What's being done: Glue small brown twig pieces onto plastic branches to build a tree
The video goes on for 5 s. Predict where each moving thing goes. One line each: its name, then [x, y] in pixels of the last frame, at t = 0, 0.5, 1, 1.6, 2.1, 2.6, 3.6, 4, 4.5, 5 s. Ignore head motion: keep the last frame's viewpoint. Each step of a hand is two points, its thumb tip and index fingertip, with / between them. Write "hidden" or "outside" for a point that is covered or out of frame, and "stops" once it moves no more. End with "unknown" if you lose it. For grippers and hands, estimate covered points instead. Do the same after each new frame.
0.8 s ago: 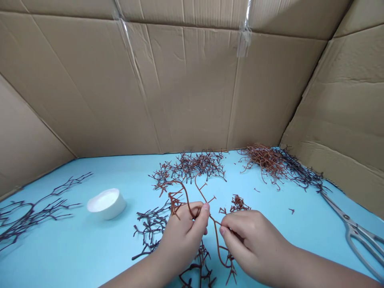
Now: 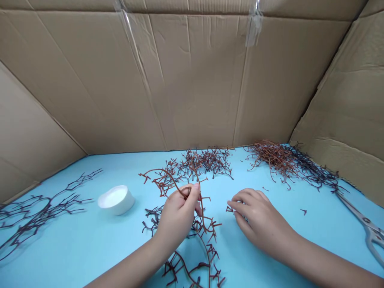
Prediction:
reddish-brown plastic twig sprig: [183, 192] [194, 193] [142, 172] [179, 186] [189, 188] [157, 174] [195, 197] [209, 206] [237, 213] [240, 247]
left hand: [199, 186]/[197, 209] [205, 191]/[205, 216] [168, 170]/[173, 191] [194, 180]/[195, 200] [194, 182]/[193, 202] [172, 170]/[172, 185] unknown
right hand: [237, 215]/[224, 207] [228, 226]/[232, 243] [264, 239]/[266, 268] [222, 230]/[219, 200] [239, 233]/[226, 230] [256, 222]/[243, 222] [246, 219]/[252, 238] [241, 214]/[235, 206] [247, 208]/[247, 204] [236, 249]/[241, 235]

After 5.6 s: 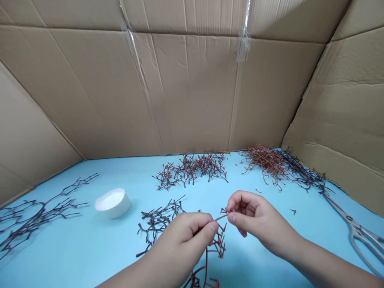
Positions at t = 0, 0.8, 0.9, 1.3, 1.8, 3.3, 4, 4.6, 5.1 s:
reddish-brown plastic twig sprig: [216, 230] [221, 237] [219, 237] [217, 237] [185, 225] [219, 241] [183, 222] [215, 223] [214, 235]
left hand: [219, 224]/[202, 247] [221, 226]/[212, 254] [220, 225]/[209, 251] [227, 224]/[219, 249] [196, 195]/[188, 223] [225, 218]/[224, 257] [196, 191]/[187, 214] [215, 213]/[214, 217] [218, 225]/[217, 242]
right hand: [226, 219]/[231, 217] [218, 235]/[217, 228] [219, 232]/[225, 231] [219, 231]/[226, 228] [250, 194]/[255, 202] [216, 235]/[230, 234] [251, 187]/[264, 193] [218, 225]/[214, 211] [229, 233]/[226, 237]

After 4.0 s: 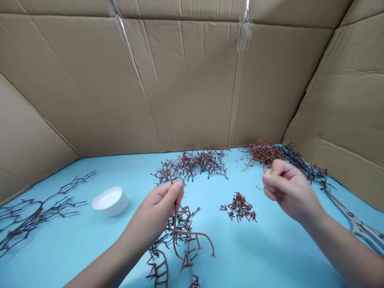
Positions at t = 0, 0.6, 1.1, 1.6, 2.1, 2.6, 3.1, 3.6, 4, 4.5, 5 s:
reddish-brown plastic twig sprig: [180, 224] [213, 223] [212, 236] [206, 234] [204, 218] [206, 217] [219, 202] [221, 196] [216, 225] [214, 230] [209, 216]
left hand: [194, 192]/[184, 215] [214, 214]/[213, 217] [217, 226]/[216, 243] [204, 216]/[201, 233] [205, 206]/[201, 222] [206, 200]/[206, 212] [198, 194]/[184, 173] [180, 190]/[182, 170] [212, 230]/[213, 224] [212, 216]/[214, 232] [213, 215]/[210, 229]
right hand: [251, 187]/[264, 193] [216, 225]/[212, 211] [228, 234]/[225, 238] [238, 217]/[236, 224] [230, 205]/[222, 208] [222, 224]/[213, 207] [226, 202]/[227, 210] [235, 194]/[235, 203] [214, 223]/[215, 233] [215, 228]/[223, 219] [217, 225]/[222, 218]

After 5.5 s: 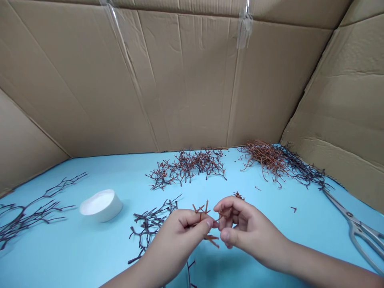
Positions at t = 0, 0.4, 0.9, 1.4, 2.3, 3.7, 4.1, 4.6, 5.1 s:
reddish-brown plastic twig sprig: [209, 224] [211, 236] [213, 243] [221, 265] hidden [268, 170] [272, 146] hidden hidden
reddish-brown plastic twig sprig: [184, 273] [184, 273] [184, 273] [184, 273] [184, 273] [184, 273] [184, 273] [184, 273] [209, 283]
left hand: [213, 219]/[204, 247] [211, 224]/[218, 243] [215, 241]/[195, 262] [217, 273]/[196, 284] unknown
right hand: [218, 236]/[216, 216] [227, 231]/[235, 227] [236, 196]/[230, 199] [225, 280]/[222, 270] [249, 214]/[246, 222] [274, 157]/[271, 161] [278, 140]/[278, 139] [248, 164]/[244, 160] [212, 275]/[199, 267]

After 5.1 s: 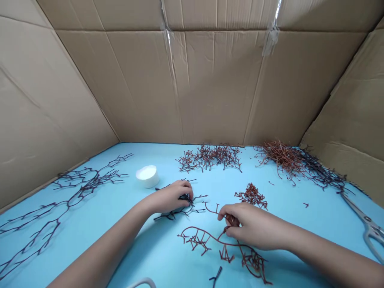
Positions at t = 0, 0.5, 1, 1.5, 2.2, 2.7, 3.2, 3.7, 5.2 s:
reddish-brown plastic twig sprig: [225, 242] [220, 202] [197, 188] [215, 186] [245, 207] [241, 209] [229, 210] [224, 213] [234, 218]
small dark plastic branch piece: [215, 277] [215, 277] [200, 287] [197, 219] hidden hidden hidden hidden hidden
left hand: [189, 205]/[193, 204] [216, 192]/[216, 177] [194, 166]/[196, 169] [211, 167]/[210, 168] [246, 206]/[249, 197] [241, 185]/[234, 193] [235, 182]/[235, 195] [239, 183]/[235, 191] [240, 197]/[233, 209]
right hand: [231, 228]/[221, 222] [224, 194]/[231, 192] [208, 281]/[215, 281] [228, 185]/[225, 191] [251, 179]/[254, 177] [250, 191]/[248, 179] [238, 195]/[244, 193] [238, 196]/[239, 194] [236, 200]/[241, 199]

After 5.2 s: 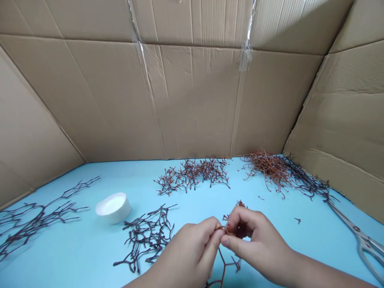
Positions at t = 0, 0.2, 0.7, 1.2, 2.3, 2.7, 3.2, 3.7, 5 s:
reddish-brown plastic twig sprig: [223, 250] [222, 245] [222, 252] [224, 238] [225, 241] [218, 248] [205, 230] [219, 235] [219, 230]
left hand: [224, 233]/[217, 253] [221, 220]/[220, 237] [211, 232]/[210, 243] [234, 231]/[228, 236] [235, 238]/[217, 265] [224, 237]/[204, 260] [212, 206]/[207, 225] [224, 224]/[221, 232] [217, 215]/[215, 225]
right hand: [220, 238]/[226, 235] [225, 230]/[231, 224] [234, 261]/[235, 253] [235, 239]/[232, 241] [227, 216]/[222, 216] [258, 217]/[283, 227] [230, 213]/[228, 224] [219, 229]/[221, 238] [227, 226]/[218, 196]

